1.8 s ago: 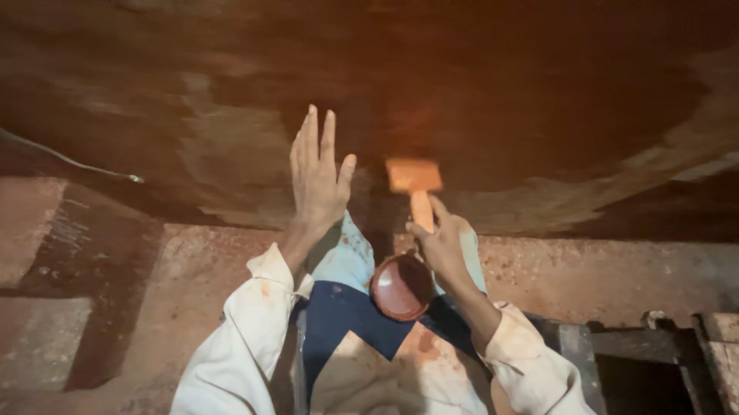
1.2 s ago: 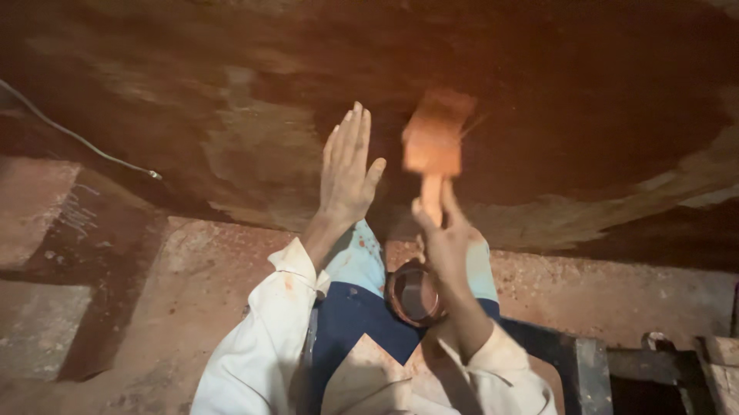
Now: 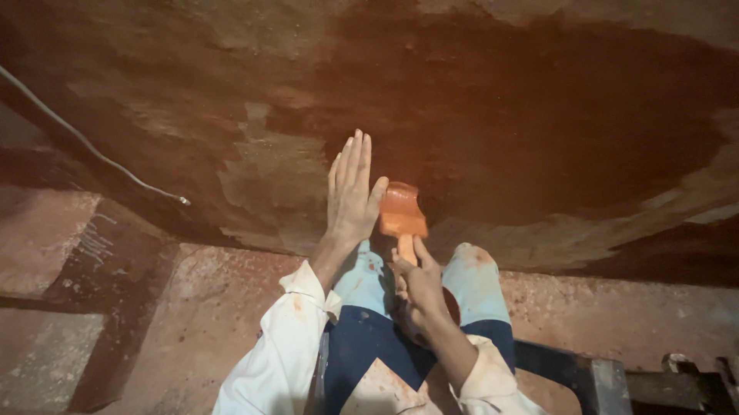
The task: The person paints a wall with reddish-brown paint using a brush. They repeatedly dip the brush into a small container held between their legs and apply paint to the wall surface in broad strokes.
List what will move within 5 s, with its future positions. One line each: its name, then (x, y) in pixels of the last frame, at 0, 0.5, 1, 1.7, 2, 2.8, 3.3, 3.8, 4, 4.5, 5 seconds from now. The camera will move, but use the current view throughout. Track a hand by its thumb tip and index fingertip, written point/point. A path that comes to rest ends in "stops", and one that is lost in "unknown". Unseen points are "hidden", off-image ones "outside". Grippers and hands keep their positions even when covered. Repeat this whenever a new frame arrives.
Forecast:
wide paintbrush with orange handle: (403, 225) (476, 98) (398, 225) (592, 228) (447, 209) (602, 241) (452, 216) (603, 220) (483, 210) (617, 230) (455, 213)
left hand: (384, 179)/(363, 137) (381, 178)/(363, 138) (366, 171)/(342, 136) (384, 181)/(356, 140) (384, 184)/(356, 143) (386, 186)/(360, 146) (391, 186)/(364, 146) (411, 196)/(393, 155) (409, 193)/(389, 152) (395, 191)/(373, 150) (396, 190)/(374, 151)
right hand: (395, 257)/(409, 231) (450, 186)/(496, 120) (393, 272)/(409, 239) (565, 234)/(558, 241) (448, 244)/(437, 238) (596, 236)/(583, 235) (459, 251)/(449, 245) (575, 229)/(572, 230) (475, 245)/(465, 240) (594, 242)/(590, 241) (455, 257)/(448, 245)

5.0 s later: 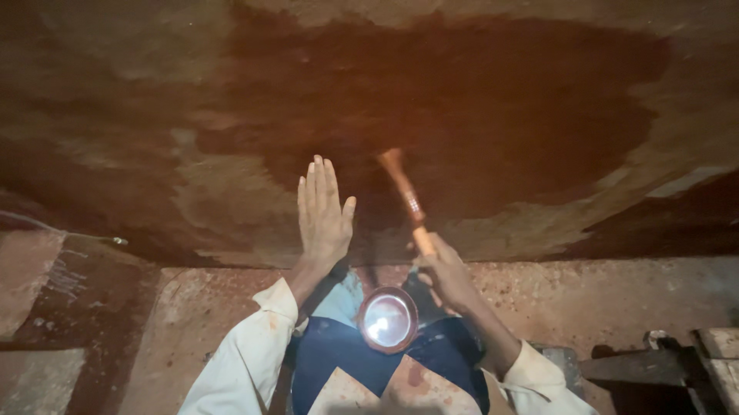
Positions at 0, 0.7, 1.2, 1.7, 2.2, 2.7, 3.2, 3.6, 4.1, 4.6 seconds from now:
wide paintbrush with orange handle: (415, 212) (518, 187) (426, 240) (523, 194) (512, 201) (455, 188) (412, 240) (483, 178) (495, 220) (472, 197)
right hand: (418, 255)/(412, 244) (489, 221)/(500, 206) (433, 273)/(443, 246) (520, 233)/(496, 207) (510, 225)/(481, 212) (436, 232)/(464, 206) (432, 277)/(435, 247) (479, 225)/(480, 205) (502, 234)/(479, 224) (452, 234)/(464, 218)

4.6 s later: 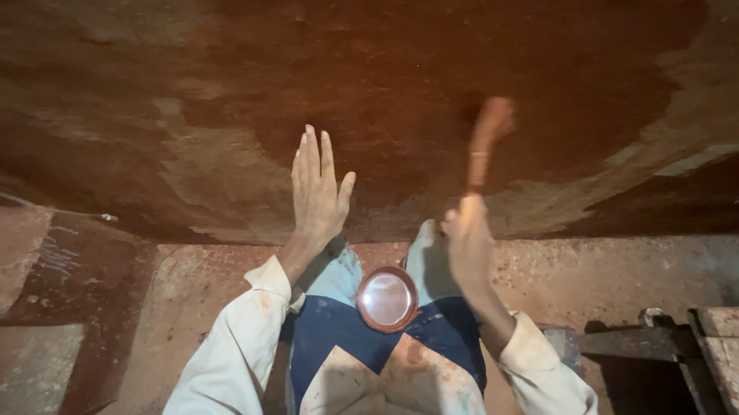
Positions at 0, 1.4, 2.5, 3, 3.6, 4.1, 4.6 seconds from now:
wide paintbrush with orange handle: (477, 175) (485, 181) (555, 181) (438, 205) (416, 210) (511, 184) (433, 198)
right hand: (455, 214)/(467, 197) (485, 200)/(478, 209) (539, 202)/(532, 201) (434, 224)/(435, 226) (420, 229)/(417, 228) (503, 208)/(493, 205) (442, 218)/(433, 221)

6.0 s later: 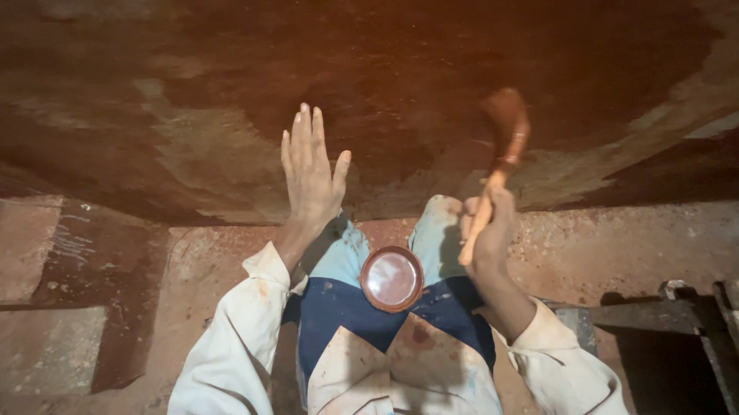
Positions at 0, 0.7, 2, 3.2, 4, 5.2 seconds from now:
wide paintbrush with orange handle: (506, 161) (424, 193) (422, 158) (508, 161) (546, 169) (410, 172)
right hand: (495, 185)/(485, 185) (418, 217)/(418, 210) (413, 217)/(420, 185) (480, 198)/(514, 172) (500, 191)/(545, 175) (411, 238)/(420, 174)

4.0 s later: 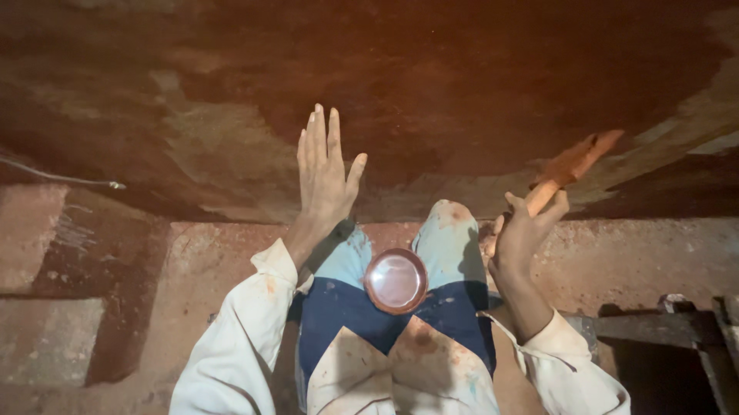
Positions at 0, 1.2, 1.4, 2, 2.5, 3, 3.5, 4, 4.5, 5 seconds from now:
wide paintbrush with orange handle: (557, 178) (421, 175) (525, 152) (439, 164) (590, 136) (524, 144) (465, 164) (538, 149) (434, 174) (453, 151)
right hand: (510, 197)/(555, 183) (420, 241)/(431, 177) (484, 208)/(523, 168) (435, 229)/(448, 169) (540, 183)/(589, 144) (489, 200)/(515, 155) (459, 221)/(467, 175) (503, 197)/(538, 158) (438, 231)/(452, 179) (443, 213)/(467, 169)

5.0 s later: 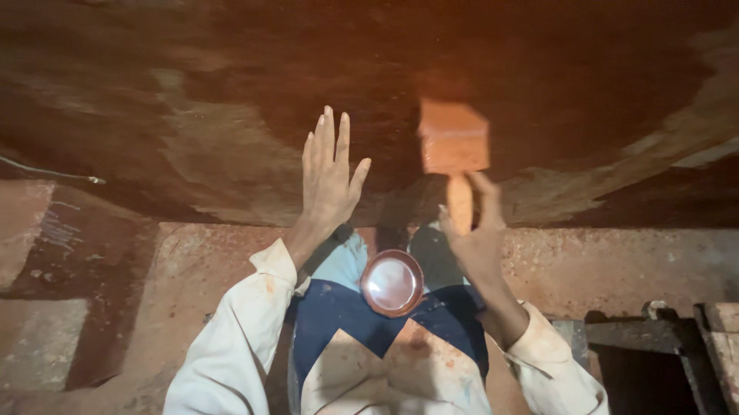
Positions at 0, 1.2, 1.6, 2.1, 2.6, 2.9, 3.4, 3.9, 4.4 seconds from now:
wide paintbrush with orange handle: (455, 156) (562, 146) (509, 202) (556, 143) (473, 187) (446, 202) (559, 172) (436, 184) (528, 178)
right hand: (444, 216)/(468, 174) (513, 186)/(556, 161) (512, 234)/(524, 226) (520, 187)/(559, 163) (470, 222)/(487, 217) (459, 235)/(460, 217) (523, 203)/(522, 185) (444, 231)/(433, 210) (507, 207)/(502, 189)

